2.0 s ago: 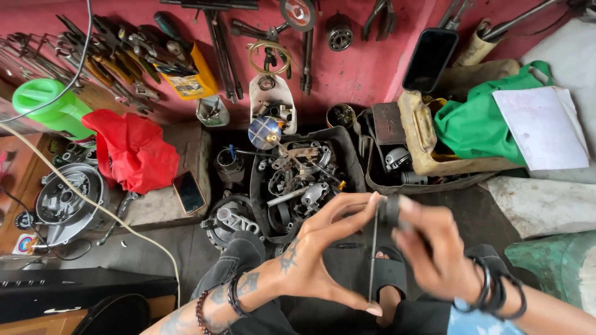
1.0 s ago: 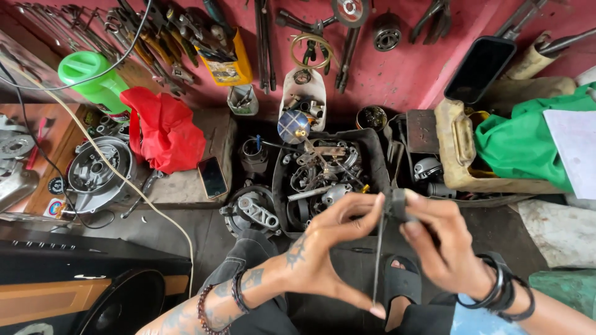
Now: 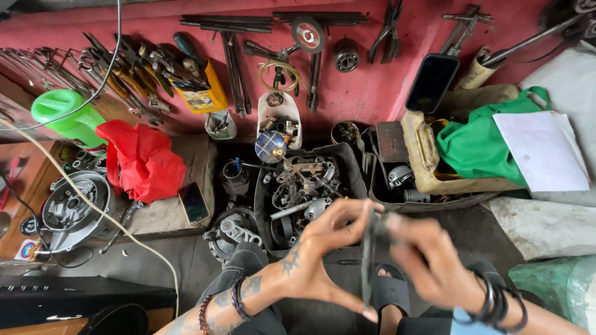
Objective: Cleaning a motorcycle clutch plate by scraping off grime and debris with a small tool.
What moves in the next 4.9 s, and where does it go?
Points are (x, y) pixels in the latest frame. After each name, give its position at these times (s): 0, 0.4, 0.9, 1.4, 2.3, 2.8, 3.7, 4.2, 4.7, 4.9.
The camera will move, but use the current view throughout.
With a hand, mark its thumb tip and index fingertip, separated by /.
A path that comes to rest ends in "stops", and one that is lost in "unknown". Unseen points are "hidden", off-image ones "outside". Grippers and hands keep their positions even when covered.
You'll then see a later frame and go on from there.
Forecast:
thin metal clutch plate: (368, 259) (369, 266) (380, 259) (391, 257) (396, 251) (397, 255) (392, 259) (395, 267) (391, 258) (389, 257)
small dark scraping brush: (383, 229) (385, 227) (391, 232) (390, 266) (409, 221) (406, 225) (390, 280) (409, 241) (402, 236) (399, 247)
left hand: (367, 320)/(379, 205) (363, 329)/(383, 221) (377, 318)/(390, 206) (388, 316)/(403, 202) (401, 305)/(405, 200) (400, 317)/(412, 210) (385, 311)/(410, 217) (386, 326)/(411, 215) (387, 318)/(406, 209) (387, 318)/(406, 207)
right hand: (401, 251)/(395, 226) (405, 249)/(397, 223) (408, 256)/(403, 228) (411, 282)/(399, 264) (415, 249)/(415, 214) (421, 254)/(423, 218) (411, 304)/(409, 268) (420, 263)/(404, 240) (417, 268)/(419, 232) (418, 273)/(414, 241)

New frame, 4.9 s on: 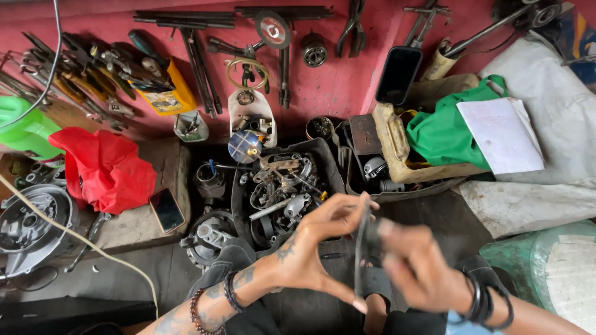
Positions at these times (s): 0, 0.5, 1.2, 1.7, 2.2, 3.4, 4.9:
thin metal clutch plate: (361, 251) (361, 251) (351, 249) (351, 248) (343, 240) (344, 237) (351, 249)
small dark scraping brush: (374, 239) (379, 212) (369, 207) (367, 207) (361, 236) (360, 251) (363, 238)
left hand: (362, 312)/(375, 200) (357, 314)/(373, 205) (350, 311)/(360, 232) (354, 304)/(365, 222) (353, 294)/(362, 220) (352, 288)/(358, 189) (354, 308)/(367, 207)
right hand: (393, 263)/(388, 232) (391, 236)/(387, 209) (385, 234)/(380, 206) (379, 234)/(374, 204) (375, 259)/(367, 228) (377, 272)/(370, 239) (382, 261)/(375, 229)

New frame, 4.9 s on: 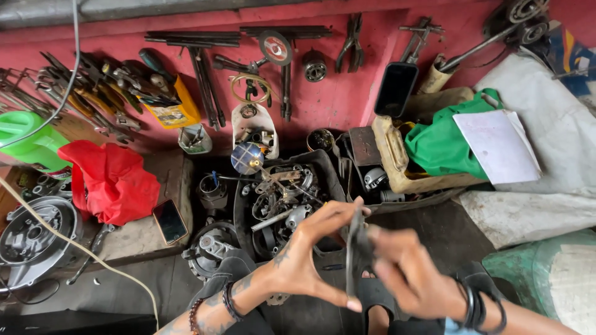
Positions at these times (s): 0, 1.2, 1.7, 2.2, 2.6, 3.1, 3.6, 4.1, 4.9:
thin metal clutch plate: (354, 252) (406, 256) (425, 244) (427, 253) (419, 263) (342, 242) (319, 246) (366, 249) (388, 249)
small dark scraping brush: (365, 244) (420, 221) (431, 233) (432, 244) (433, 224) (345, 248) (329, 216) (379, 221) (400, 226)
left hand: (357, 310)/(369, 212) (411, 310)/(423, 232) (425, 289)/(435, 207) (432, 303)/(445, 233) (423, 315)/(420, 269) (354, 294)/(358, 240) (331, 299)/(335, 225) (373, 302)/(377, 210) (393, 301)/(400, 220)
right hand: (383, 267)/(377, 235) (428, 245)/(427, 212) (439, 253)/(434, 222) (441, 269)/(450, 243) (441, 243)/(441, 222) (358, 263)/(352, 240) (337, 228)/(332, 214) (385, 237)/(374, 214) (406, 243)/(399, 231)

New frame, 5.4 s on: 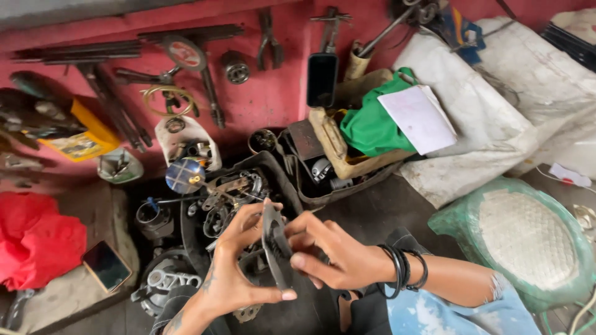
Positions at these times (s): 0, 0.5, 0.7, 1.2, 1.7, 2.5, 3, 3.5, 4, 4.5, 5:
thin metal clutch plate: (277, 248) (254, 260) (281, 260) (323, 235) (341, 240) (251, 262) (267, 261) (311, 245) (318, 233) (297, 243) (278, 261)
small dark scraping brush: (280, 242) (259, 248) (283, 215) (330, 230) (347, 223) (257, 243) (270, 228) (314, 201) (324, 221) (314, 248) (297, 256)
left hand: (297, 290)/(292, 231) (275, 311)/(266, 236) (295, 314)/(285, 223) (338, 279)/(334, 234) (356, 291)/(355, 231) (271, 309)/(264, 235) (287, 318)/(264, 212) (327, 298)/(307, 199) (340, 280)/(327, 207) (323, 295)/(286, 186) (298, 315)/(271, 199)
right hand: (296, 257)/(285, 242) (270, 258)/(264, 245) (291, 231)/(281, 220) (342, 247)/(340, 240) (358, 236)/(358, 234) (269, 256)/(272, 249) (282, 239)/(274, 228) (323, 216)/(322, 212) (332, 234)/(327, 225) (328, 258)/(318, 243) (309, 260)/(295, 239)

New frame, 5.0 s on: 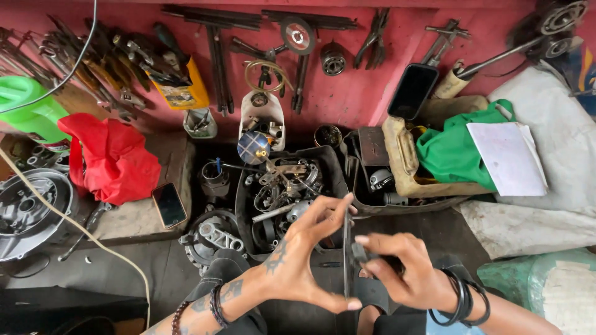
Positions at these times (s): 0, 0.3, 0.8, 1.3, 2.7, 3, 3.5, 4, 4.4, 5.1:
thin metal clutch plate: (348, 251) (348, 241) (360, 240) (361, 242) (362, 253) (361, 254) (364, 260) (367, 258) (361, 252) (363, 259)
small dark scraping brush: (359, 254) (353, 254) (368, 248) (369, 231) (373, 229) (369, 264) (372, 239) (375, 225) (372, 219) (372, 227)
left hand: (357, 306)/(355, 194) (357, 290)/(361, 208) (369, 290)/(367, 184) (366, 293)/(365, 187) (368, 309)/(372, 202) (367, 308)/(372, 195) (365, 319)/(375, 205) (366, 318)/(376, 204) (365, 308)/(370, 195) (364, 316)/(374, 205)
right hand: (370, 262)/(362, 237) (364, 264)/(357, 242) (379, 260)/(371, 245) (376, 246)/(368, 232) (381, 241)/(374, 229) (381, 276)/(370, 256) (382, 254)/(378, 241) (382, 239)/(372, 220) (380, 238)/(369, 221) (382, 240)/(377, 230)

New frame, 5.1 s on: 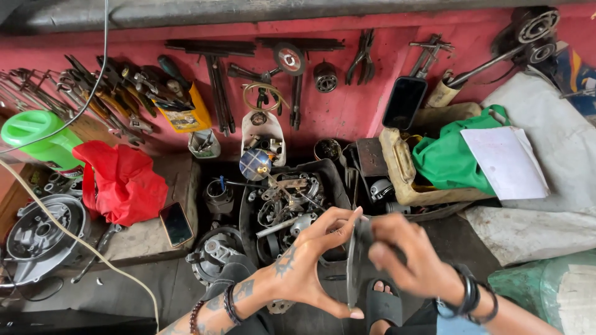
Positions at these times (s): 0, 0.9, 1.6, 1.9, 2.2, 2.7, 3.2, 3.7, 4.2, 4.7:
thin metal clutch plate: (356, 262) (356, 261) (354, 261) (354, 255) (353, 257) (351, 263) (335, 258) (357, 252) (372, 264) (338, 262)
small dark scraping brush: (367, 233) (366, 232) (368, 226) (361, 252) (359, 264) (362, 227) (345, 240) (365, 249) (380, 233) (349, 225)
left hand: (359, 318)/(364, 210) (358, 315)/(364, 208) (359, 314)/(364, 209) (358, 313)/(364, 208) (357, 311)/(362, 205) (354, 318)/(359, 214) (342, 308)/(341, 203) (365, 303)/(364, 197) (377, 319)/(384, 213) (348, 313)/(346, 211)
right hand: (377, 245)/(373, 236) (374, 248)/(367, 233) (375, 240)/(367, 227) (373, 263)/(367, 248) (369, 275)/(364, 259) (369, 239)/(361, 230) (353, 256)/(347, 239) (376, 265)/(367, 247) (392, 247)/(381, 233) (357, 241)/(348, 227)

